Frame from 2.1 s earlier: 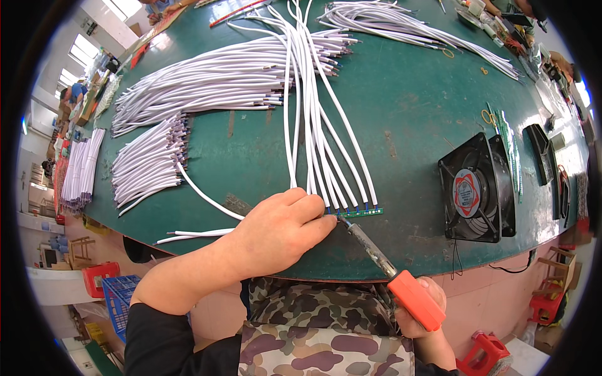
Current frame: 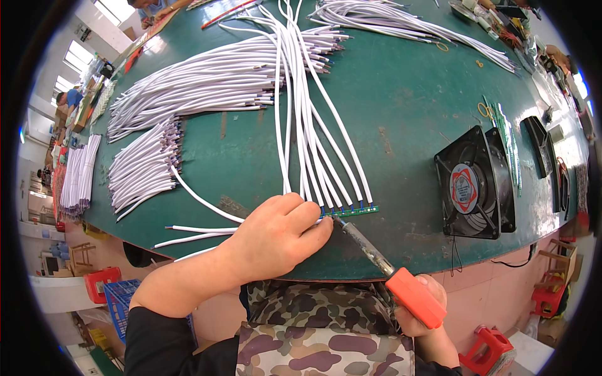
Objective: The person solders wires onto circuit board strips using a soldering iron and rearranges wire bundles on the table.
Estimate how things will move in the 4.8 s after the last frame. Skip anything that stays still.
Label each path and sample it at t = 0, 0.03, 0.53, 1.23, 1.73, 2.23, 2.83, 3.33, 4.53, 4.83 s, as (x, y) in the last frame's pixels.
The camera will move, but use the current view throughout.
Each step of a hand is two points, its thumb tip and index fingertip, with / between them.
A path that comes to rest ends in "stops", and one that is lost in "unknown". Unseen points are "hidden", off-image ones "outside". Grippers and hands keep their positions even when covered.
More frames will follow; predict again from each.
soldering iron with orange handle: (395, 276) (395, 276) (392, 278) (392, 278) (402, 278) (410, 265) (421, 211) (418, 214) (434, 238) (424, 239)
short white wire: (207, 251) (207, 251) (210, 251) (212, 250) (210, 253) (210, 250) (232, 235) (230, 231) (240, 243) (240, 243)
left hand: (308, 241)/(325, 223) (308, 241)/(325, 223) (309, 239)/(325, 222) (310, 236)/(326, 220) (309, 238)/(325, 220) (308, 240)/(322, 215) (334, 225)/(330, 214) (338, 220)/(332, 211) (161, 187)/(156, 175) (177, 168)/(168, 146)
right hand: (400, 301)/(405, 284) (400, 302)/(405, 283) (397, 305)/(406, 283) (396, 307)/(406, 281) (402, 303)/(402, 298) (403, 298)/(404, 284) (430, 270)/(435, 245) (435, 277)/(441, 252) (419, 284)/(424, 253) (415, 287)/(421, 253)

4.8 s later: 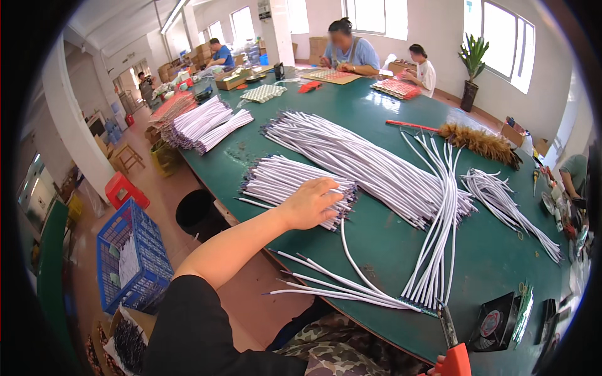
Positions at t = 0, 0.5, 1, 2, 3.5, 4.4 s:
soldering iron with orange handle: (454, 346) (450, 352) (444, 359) (443, 372) (423, 367) (424, 365)
short white wire: (268, 207) (286, 204) (461, 264) (396, 285) (377, 287) hidden
left hand: (332, 215)/(342, 198) (362, 186)/(375, 182) (406, 258)/(427, 255) (410, 309)/(418, 306) (402, 315)/(417, 312) unknown
right hand: (434, 373)/(446, 355) outside/(442, 360) outside/(435, 370) outside outside outside/(432, 369)

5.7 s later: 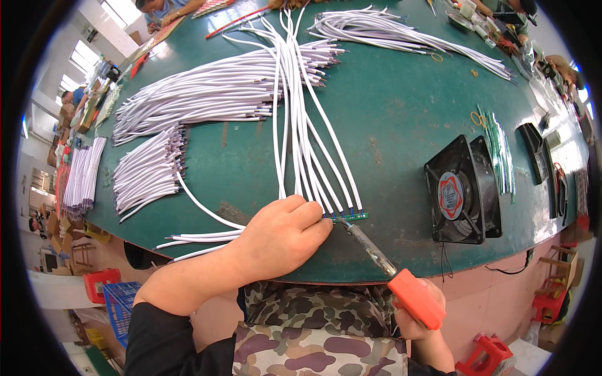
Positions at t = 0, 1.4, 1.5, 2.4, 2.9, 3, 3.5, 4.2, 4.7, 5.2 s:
soldering iron with orange handle: (397, 276) (419, 263) (420, 263) (408, 277) (416, 276) (416, 276) (413, 277) (401, 277) (397, 276) (395, 278)
short white wire: (221, 239) (254, 241) (254, 241) hidden hidden hidden hidden hidden hidden hidden
short white wire: hidden (124, 218) (123, 218) (160, 210) (209, 227) (218, 228) (217, 240) (229, 238) stops
left hand: (311, 236)/(325, 224) (176, 188)/(171, 178) (173, 195)/(169, 185) (256, 203)/(277, 188) (307, 227)/(318, 206) (313, 231)/(322, 220) (317, 232)/(325, 224) (320, 233)/(335, 224) stops
right hand: (398, 306)/(399, 296) (411, 298)/(419, 276) (412, 294)/(422, 271) (405, 311)/(406, 295) (409, 309)/(424, 284) (408, 310)/(424, 283) (408, 310)/(414, 289) (402, 307)/(403, 299) (397, 304)/(401, 295) (400, 302)/(407, 283)

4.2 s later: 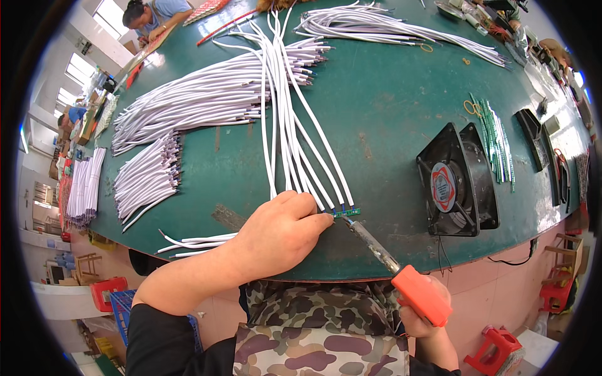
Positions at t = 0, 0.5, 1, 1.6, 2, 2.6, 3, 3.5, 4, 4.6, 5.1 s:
soldering iron with orange handle: (400, 273) (395, 271) (393, 273) (392, 275) (395, 273) (393, 273) (392, 275) (392, 275) (402, 275) (407, 274) (421, 262)
short white wire: (222, 238) (222, 238) (223, 238) (223, 238) (223, 237) (223, 238) (223, 238) (224, 238) (225, 238) (227, 237) (236, 238)
right hand: (402, 303)/(402, 295) (396, 301)/(400, 290) (399, 298)/(405, 278) (399, 299)/(407, 279) (400, 296)/(402, 286) (397, 299)/(409, 275) (396, 299)/(411, 276) (396, 296)/(407, 279) (401, 301)/(405, 288) (405, 300)/(408, 292) (415, 300)/(420, 277)

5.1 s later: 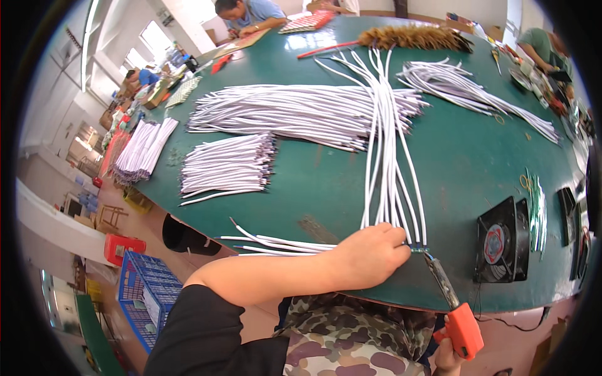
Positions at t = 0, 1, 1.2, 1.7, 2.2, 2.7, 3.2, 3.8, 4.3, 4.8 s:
soldering iron with orange handle: (456, 307) (458, 307) (458, 307) (457, 308) (449, 315) (453, 314) (452, 315) (444, 313) stops
short white wire: (306, 246) (326, 250) (326, 250) (326, 250) hidden hidden hidden hidden hidden hidden
short white wire: (222, 194) (207, 194) (204, 194) (211, 202) (280, 217) (311, 229) (308, 239) (321, 239) (322, 236) (323, 235)
left hand: (396, 262)/(402, 253) (250, 190)/(255, 183) (251, 193)/(255, 186) (271, 199)/(283, 190) (360, 234)/(383, 228) (392, 249)/(401, 240) (396, 254)/(407, 248) (393, 257)/(408, 253) stops
right hand: (441, 340)/(451, 320) (440, 338)/(455, 317) (439, 338)/(454, 317) (441, 338)/(451, 321) (437, 343)/(453, 321) (440, 340)/(457, 319) (441, 339)/(445, 332) (437, 337)/(440, 330) stops

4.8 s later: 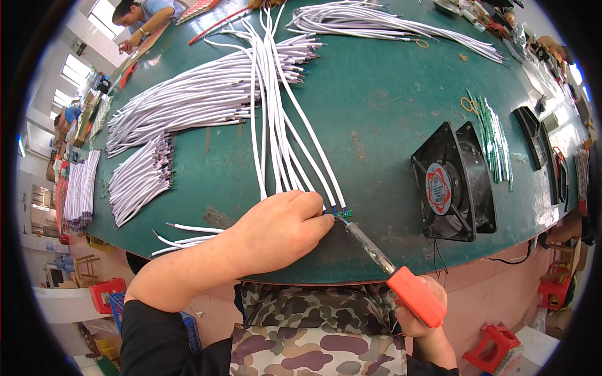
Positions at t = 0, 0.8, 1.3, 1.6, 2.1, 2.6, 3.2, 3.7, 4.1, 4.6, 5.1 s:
soldering iron with orange handle: (395, 274) (396, 275) (394, 276) (392, 277) (391, 277) (391, 277) (390, 276) (403, 276) (409, 277) (412, 272) (430, 260)
short white wire: (216, 230) (216, 230) (216, 230) (216, 230) (214, 231) (212, 232) (209, 234) (209, 234) (209, 235) (215, 236) (254, 236)
right hand: (398, 301)/(401, 289) (400, 302)/(402, 289) (397, 303)/(410, 277) (398, 301)/(411, 277) (400, 300)/(411, 279) (399, 300)/(411, 279) (397, 298)/(411, 279) (405, 302)/(408, 292) (407, 303)/(409, 296) (407, 305)/(421, 283) (419, 295)/(429, 270)

